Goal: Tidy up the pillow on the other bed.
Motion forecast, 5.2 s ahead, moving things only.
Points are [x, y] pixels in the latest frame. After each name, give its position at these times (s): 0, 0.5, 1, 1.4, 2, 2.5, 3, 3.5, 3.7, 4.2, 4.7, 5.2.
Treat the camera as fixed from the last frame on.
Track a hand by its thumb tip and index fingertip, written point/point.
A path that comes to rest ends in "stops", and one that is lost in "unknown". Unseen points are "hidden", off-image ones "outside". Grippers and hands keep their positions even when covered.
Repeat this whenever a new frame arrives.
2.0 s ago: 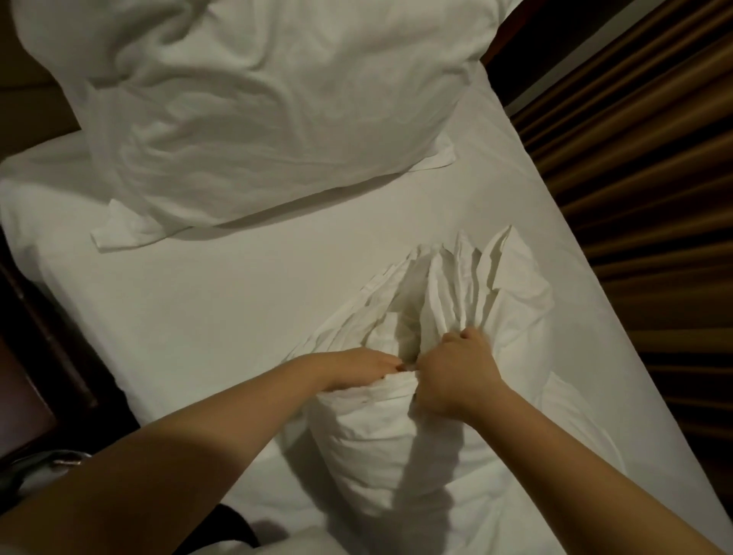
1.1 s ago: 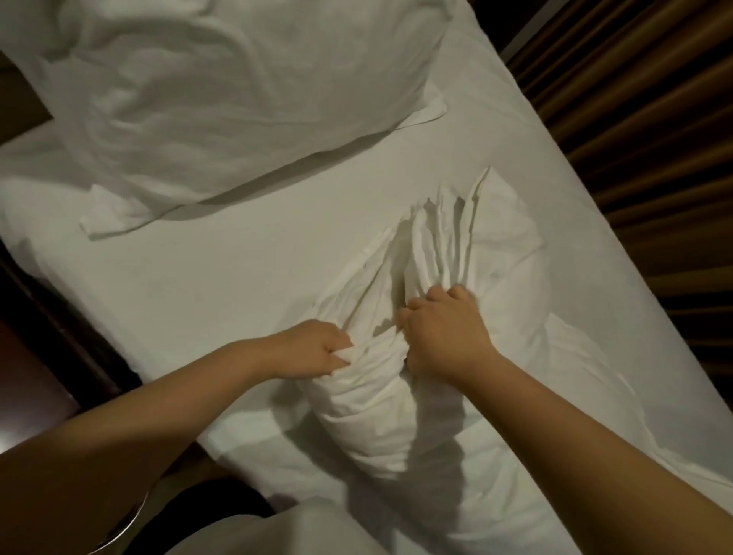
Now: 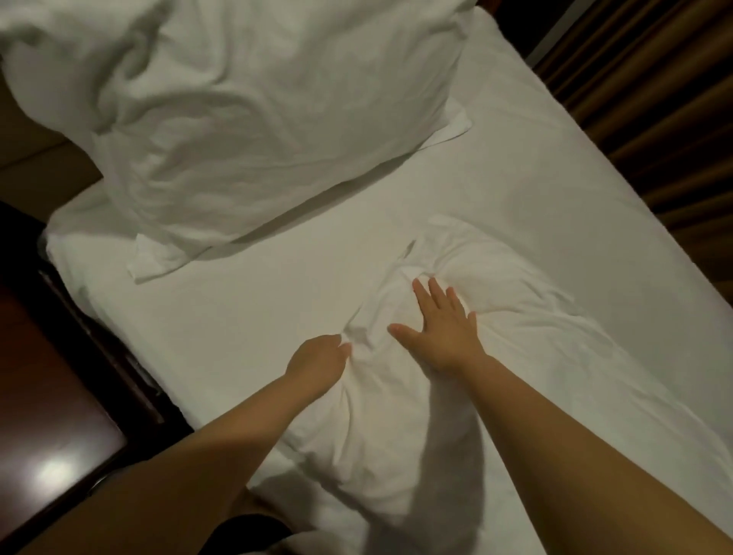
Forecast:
white folded duvet: [504, 429] [597, 516] [597, 516] [597, 516] [599, 487] [572, 483] [615, 521] [577, 545] [585, 547] [547, 551] [592, 500] [533, 509]
left hand: [346, 338]/[341, 345] [507, 399]/[517, 346] outside outside outside outside outside outside outside outside outside outside
right hand: [391, 319]/[417, 276] [561, 414]/[598, 365] outside outside outside outside outside outside outside outside outside outside

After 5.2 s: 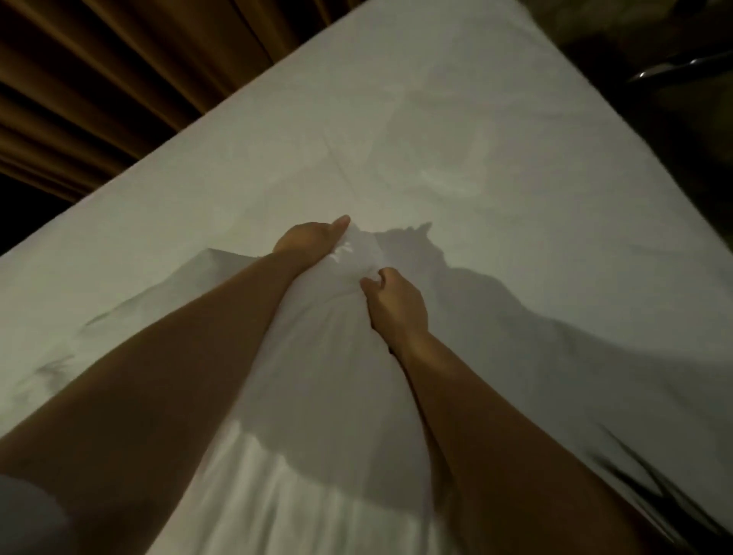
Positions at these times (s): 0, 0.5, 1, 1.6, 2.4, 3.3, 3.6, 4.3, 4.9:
white folded duvet: [281, 429] [298, 434] [218, 474] [207, 490] [90, 521] [210, 414] [218, 416] [115, 495] [79, 506]
left hand: [345, 215]/[334, 234] [357, 230]/[348, 247] [310, 307]/[312, 288] [329, 346]/[322, 308] outside [152, 396]/[165, 379] [154, 390]/[170, 374] outside outside
right hand: [371, 273]/[370, 291] [401, 280]/[396, 292] [366, 326]/[394, 314] [388, 404]/[399, 355] [33, 464]/[54, 398] [162, 374]/[208, 357] [176, 373]/[212, 351] outside outside

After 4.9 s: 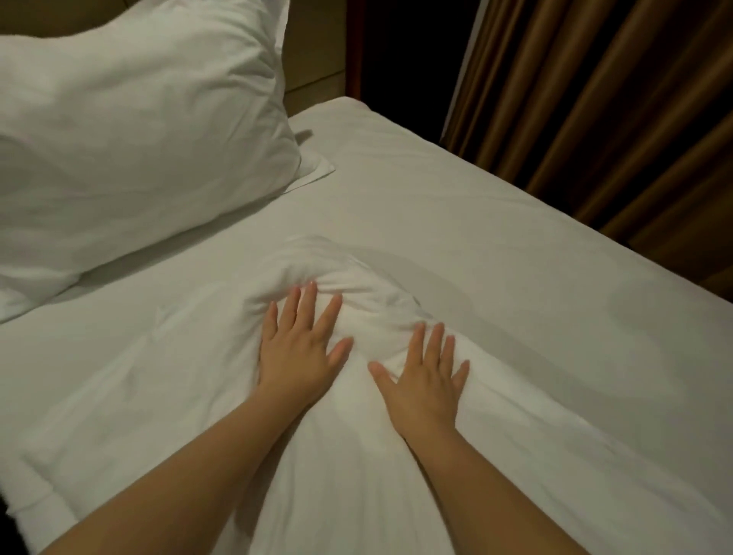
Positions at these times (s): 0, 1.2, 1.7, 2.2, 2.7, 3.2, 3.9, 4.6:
white folded duvet: [384, 458] [438, 482] outside outside outside outside outside outside
left hand: [347, 335]/[330, 298] [346, 452]/[349, 443] outside unknown
right hand: [374, 356]/[424, 318] [340, 463]/[351, 426] outside unknown

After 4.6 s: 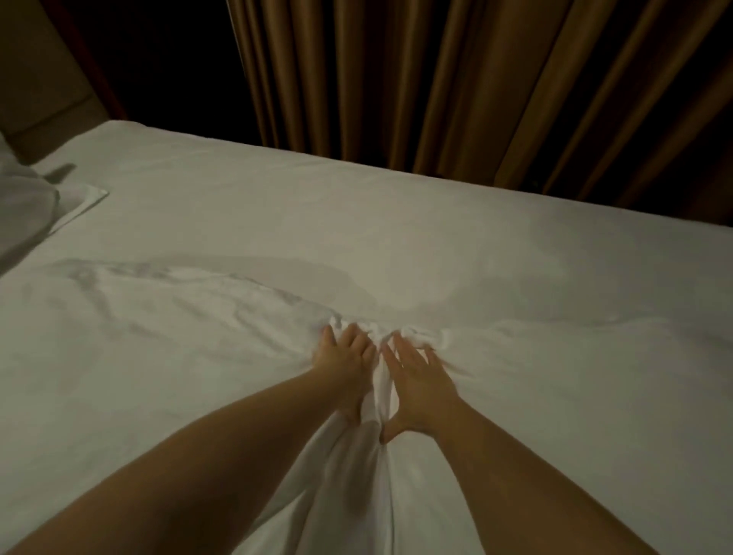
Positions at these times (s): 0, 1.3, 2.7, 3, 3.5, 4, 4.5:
white folded duvet: [372, 429] [361, 540] outside [610, 529] outside outside hidden
left hand: [366, 414]/[372, 335] outside outside outside outside outside unknown
right hand: [376, 430]/[385, 336] outside outside outside outside outside unknown

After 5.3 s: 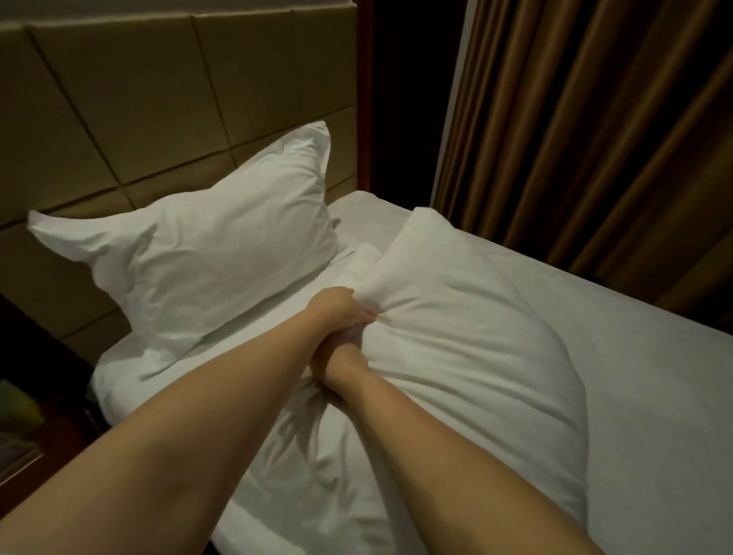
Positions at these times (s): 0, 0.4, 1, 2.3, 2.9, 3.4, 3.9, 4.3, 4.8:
white folded duvet: [424, 395] [393, 358] [333, 387] [326, 385] [334, 360] [335, 364] [314, 355] [310, 365] [346, 369]
left hand: [378, 317]/[354, 299] [313, 296]/[305, 302] [256, 339]/[255, 353] [277, 348]/[276, 348] [306, 296]/[314, 300] [301, 319]/[299, 321] [274, 303]/[292, 314] [283, 303]/[296, 313] [307, 332]/[316, 307]

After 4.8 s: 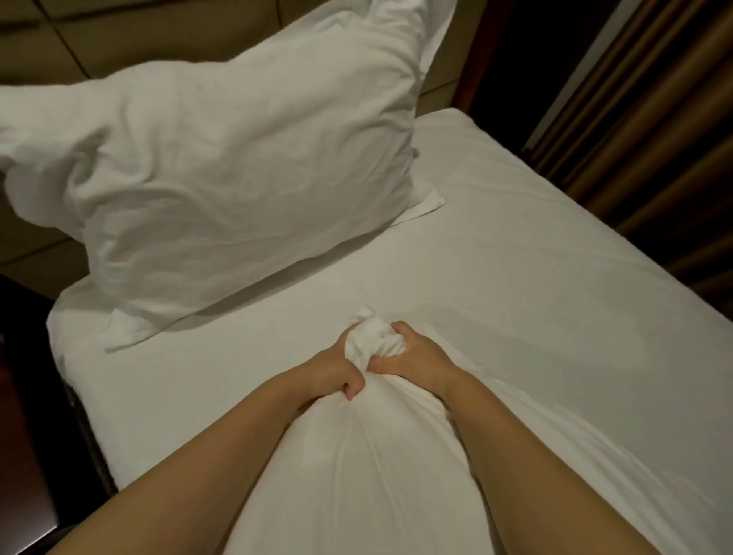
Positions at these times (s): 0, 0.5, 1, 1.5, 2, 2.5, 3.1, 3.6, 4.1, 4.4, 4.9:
white folded duvet: [407, 481] [443, 473] [443, 463] [403, 479] [410, 444] [442, 442] [433, 417] [431, 408] [426, 406] stops
left hand: [352, 396]/[371, 327] [438, 454]/[457, 377] [413, 326]/[419, 326] [378, 357]/[385, 342] [426, 473]/[425, 431] [381, 422]/[377, 380] outside outside outside outside outside
right hand: [355, 365]/[376, 333] [444, 435]/[494, 391] [427, 313]/[443, 276] [399, 313]/[403, 302] [426, 320]/[436, 289] [379, 394]/[377, 351] outside outside outside outside outside

